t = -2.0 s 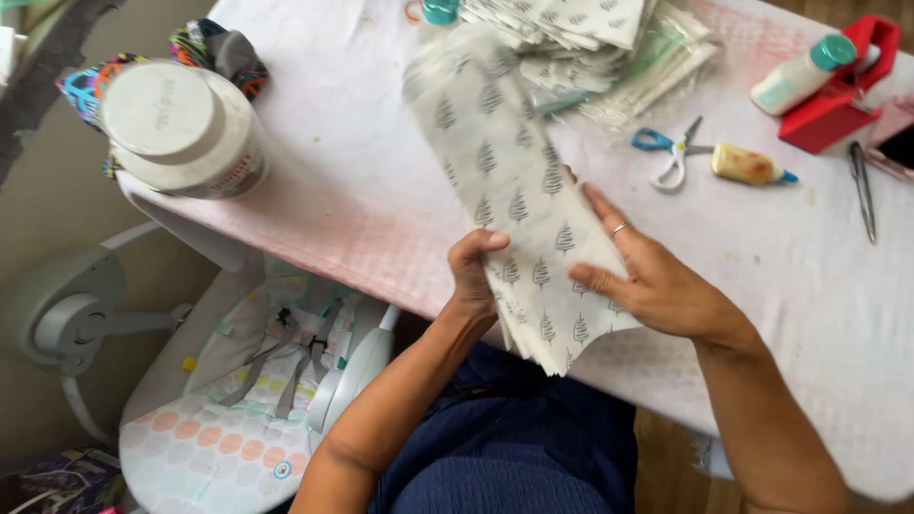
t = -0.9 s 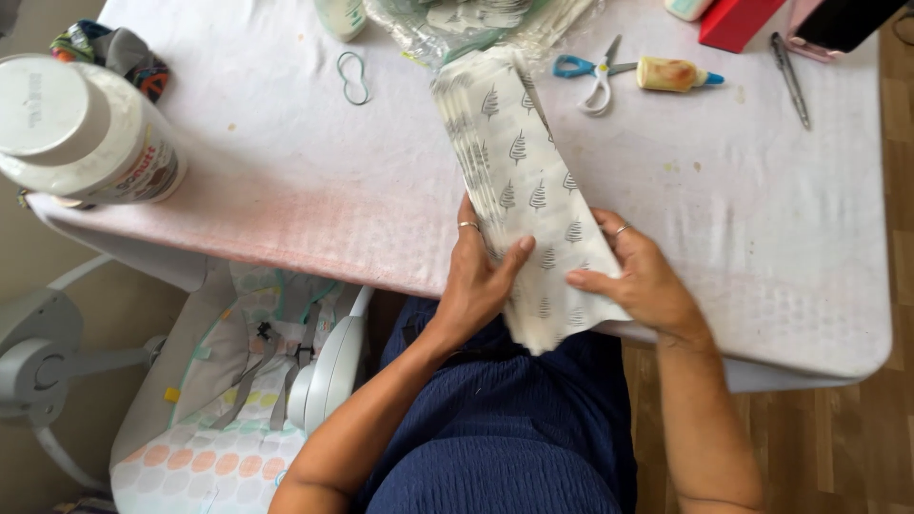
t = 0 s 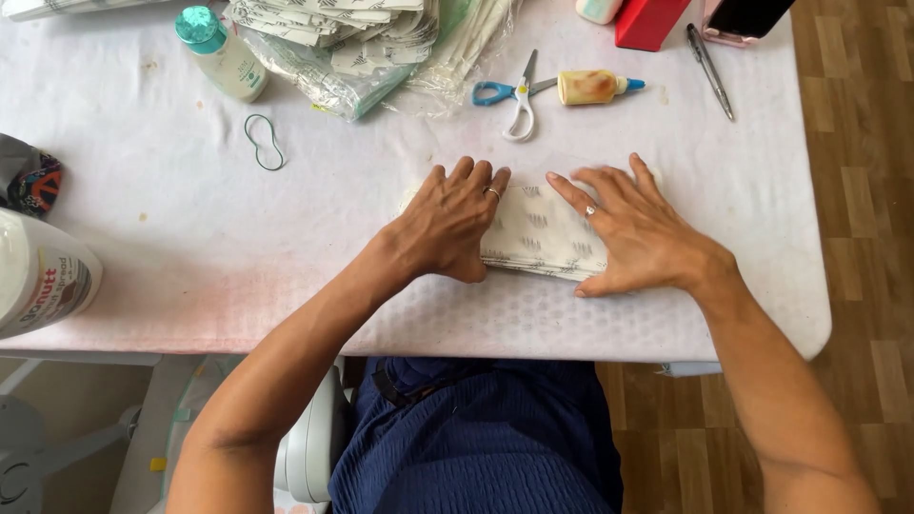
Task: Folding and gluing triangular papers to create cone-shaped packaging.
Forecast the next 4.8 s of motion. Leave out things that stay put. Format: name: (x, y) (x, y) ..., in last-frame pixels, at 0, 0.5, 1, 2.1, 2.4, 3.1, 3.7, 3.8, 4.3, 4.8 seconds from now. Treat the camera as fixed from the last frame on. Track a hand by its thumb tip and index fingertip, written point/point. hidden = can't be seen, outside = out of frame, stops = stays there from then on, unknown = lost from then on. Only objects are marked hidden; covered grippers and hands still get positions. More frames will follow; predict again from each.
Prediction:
stack of leaf-patterned papers: (531, 221) (546, 202) (552, 196) (560, 181) (582, 118) (532, 157) stops
glue bottle with blue tip: (594, 87) (594, 87) (573, 63) (593, 36) (795, 101) (733, 211) (732, 203) stops
printed paper cone wrapper: hidden hidden hidden hidden hidden hidden (568, 218) (562, 256) (541, 260) (541, 260)
left hand: (480, 262)/(504, 168) (481, 238)/(514, 156) (490, 237)/(507, 160) (497, 222)/(533, 133) (522, 181)/(525, 78) (521, 216)/(544, 155) (491, 230)/(518, 215) (493, 285)/(509, 253) (494, 292)/(494, 289) (491, 288)/(494, 290)
right hand: (578, 299)/(549, 175) (601, 249)/(558, 145) (583, 80)/(569, 49) (596, 51)/(599, 33) (746, 112)/(796, 106) (726, 200)/(733, 204) (768, 228)/(781, 222) (727, 262)/(734, 254) (627, 296)/(623, 294) (628, 293)/(626, 294)

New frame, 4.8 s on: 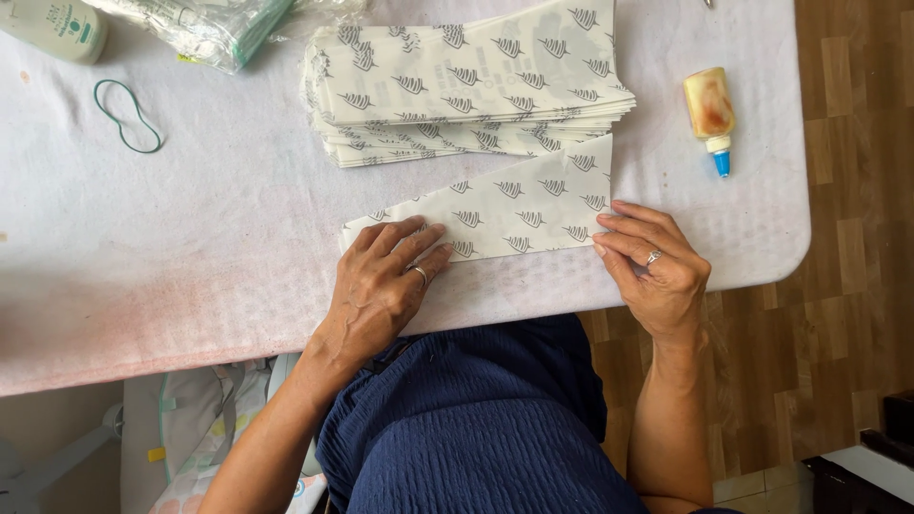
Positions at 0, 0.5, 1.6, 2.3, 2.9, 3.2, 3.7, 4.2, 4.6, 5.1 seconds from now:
glue bottle with blue tip: (710, 113) (714, 119) (663, 242) (654, 248) (550, 250) (546, 249) (424, 270) (577, 248) (552, 281) (599, 289)
left hand: (443, 253)/(446, 254) (414, 255)/(434, 250) (420, 225)/(415, 226) (421, 222)/(415, 226) (419, 222)/(416, 216) (417, 219)/(415, 216) (418, 211)/(412, 213) (431, 270)/(438, 248) (437, 286)/(455, 257) (442, 292)/(460, 257)
right hand: (598, 235)/(595, 238) (695, 130)/(750, 82) (664, 234)/(681, 229) (654, 243)/(667, 236) (552, 245)/(570, 228) (545, 244)/(563, 224) (433, 267)/(447, 246) (618, 250)/(607, 225) (589, 270)/(560, 260) (628, 284)/(609, 274)

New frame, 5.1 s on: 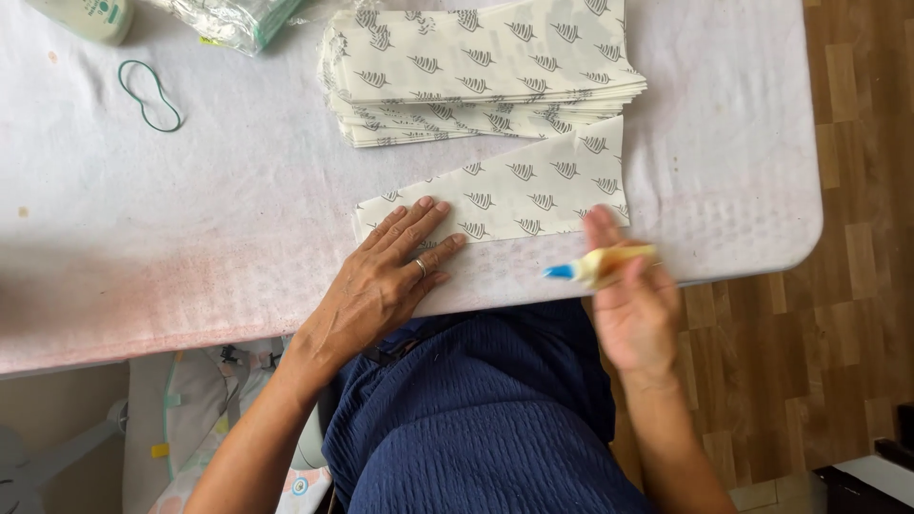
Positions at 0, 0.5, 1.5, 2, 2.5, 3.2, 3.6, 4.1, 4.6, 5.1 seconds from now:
glue bottle with blue tip: (607, 264) (577, 256) (722, 206) (717, 205) (736, 221) (638, 220) (681, 212) (531, 239) (498, 235) (540, 284)
printed paper cone wrapper: (507, 193) (504, 192) (243, 174) (236, 185) stops
left hand: (450, 272)/(469, 236) (435, 289)/(452, 239) (195, 213)/(183, 205) (432, 109)/(438, 61) (466, 246)/(458, 196) (445, 220)/(432, 227) (444, 208)/(422, 212) (439, 197)/(430, 195) (446, 201)/(431, 198) (462, 287)/(473, 240)
right hand: (635, 261)/(616, 252) (601, 248)/(577, 235) (767, 196)/(729, 187) (756, 190)/(731, 184) (779, 213)/(752, 201) (644, 219)/(677, 206) (683, 206)/(716, 200) (533, 240)/(564, 219) (516, 240)/(537, 217) (565, 268)/(540, 250)

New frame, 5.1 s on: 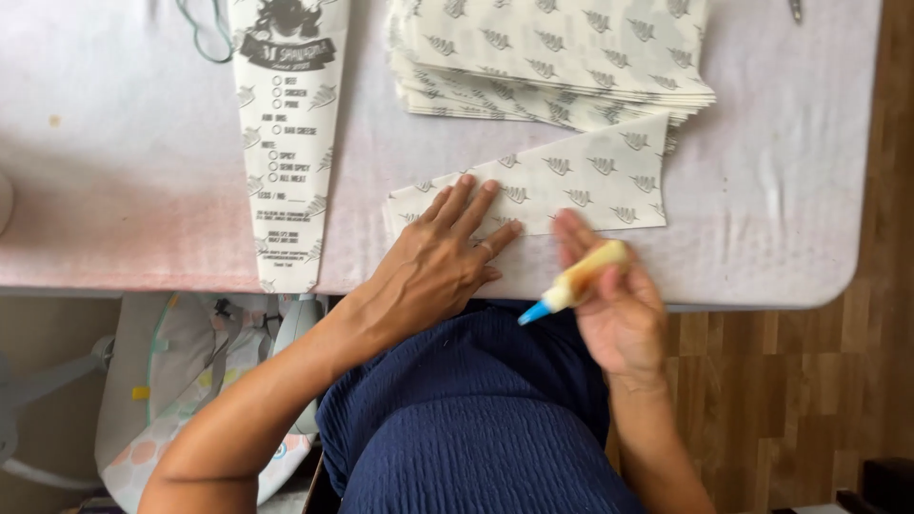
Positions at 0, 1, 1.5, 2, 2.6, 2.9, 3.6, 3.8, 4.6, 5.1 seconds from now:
glue bottle with blue tip: (581, 277) (736, 261) (739, 263) (751, 268) (779, 258) (757, 256) (762, 277) (734, 253) (707, 265) (724, 273)
printed paper cone wrapper: (547, 183) (506, 244) (299, 146) (291, 138) stops
printed paper cone wrapper: hidden hidden hidden (571, 98) (560, 194) (564, 180) (570, 193) (561, 194) stops
left hand: (497, 268)/(517, 222) (471, 292)/(531, 245) (244, 149)/(241, 103) (489, 144)/(512, 140) (489, 229)/(495, 219) (486, 211)/(467, 228) (499, 228)/(480, 213) (497, 217)/(479, 210) (498, 200)/(481, 193) (497, 199)/(482, 192)
right hand: (611, 264)/(586, 243) (779, 257)/(744, 217) (782, 256)/(745, 228) (797, 261)/(755, 236) (807, 262)/(802, 255) (779, 258)/(782, 253) (777, 291)/(799, 269) (753, 299)/(770, 269) (703, 272)/(711, 251) (711, 281)/(745, 254)

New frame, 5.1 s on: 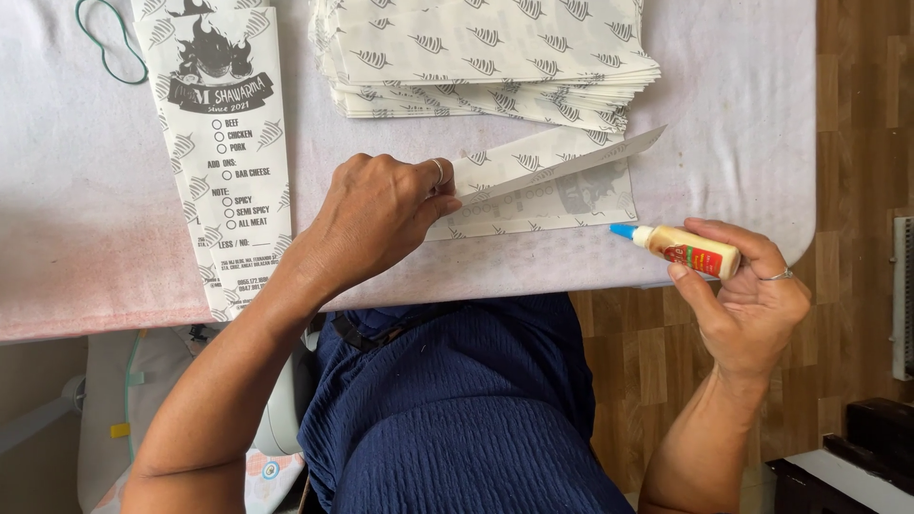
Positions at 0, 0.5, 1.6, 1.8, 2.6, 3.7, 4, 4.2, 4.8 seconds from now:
glue bottle with blue tip: (685, 250) (652, 230) (614, 243) (648, 224) (686, 225) (697, 227) (633, 216) (629, 216) (557, 264)
right hand: (674, 259)/(704, 230) (659, 239)/(677, 218) (621, 246)/(611, 241) (651, 231)/(666, 210) (688, 216)/(714, 204) (708, 220)/(735, 212) (644, 207)/(658, 203) (635, 210)/(655, 195) (544, 267)/(555, 262)

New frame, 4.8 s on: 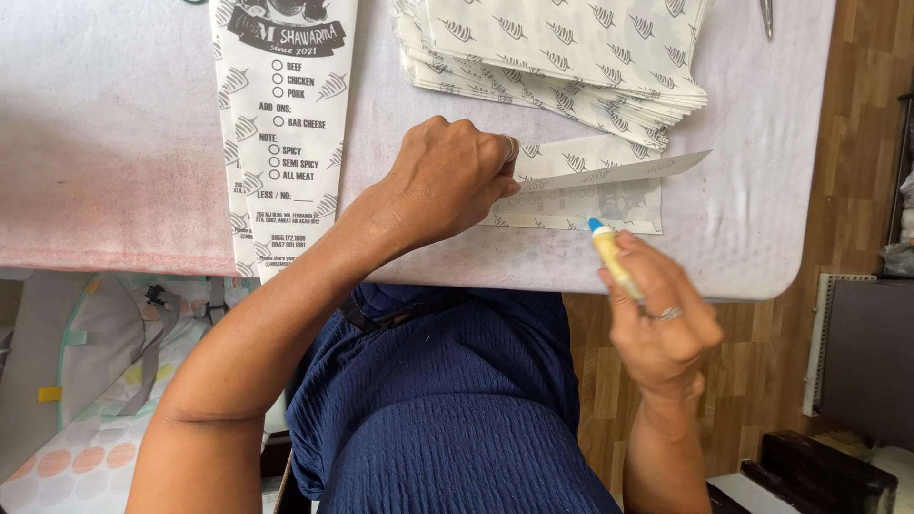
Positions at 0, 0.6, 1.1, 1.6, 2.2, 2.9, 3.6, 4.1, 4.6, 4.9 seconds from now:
glue bottle with blue tip: (615, 260) (567, 272) (545, 232) (557, 226) (635, 234) (668, 286) (709, 272) (740, 279) (728, 270) (739, 275)
printed paper cone wrapper: (561, 183) (560, 186) (546, 186) (540, 184) (553, 184) (566, 184) (589, 179) (467, 161) (343, 115) (343, 115)
left hand: (507, 181)/(491, 173) (512, 180)/(494, 173) (514, 174)/(498, 170) (516, 174)/(489, 165) (520, 183)/(492, 176) (498, 270)/(516, 220) (531, 304)/(553, 209) (372, 214)/(344, 166) (454, 90)/(483, 45) (558, 61)/(534, 77)
right hand: (600, 261)/(615, 258) (553, 275)/(577, 271) (537, 237)/(570, 213) (554, 225)/(582, 203) (640, 232)/(668, 217) (710, 280)/(685, 269) (751, 263)/(723, 245) (764, 262)/(735, 261) (754, 255)/(724, 250) (769, 262)/(737, 260)

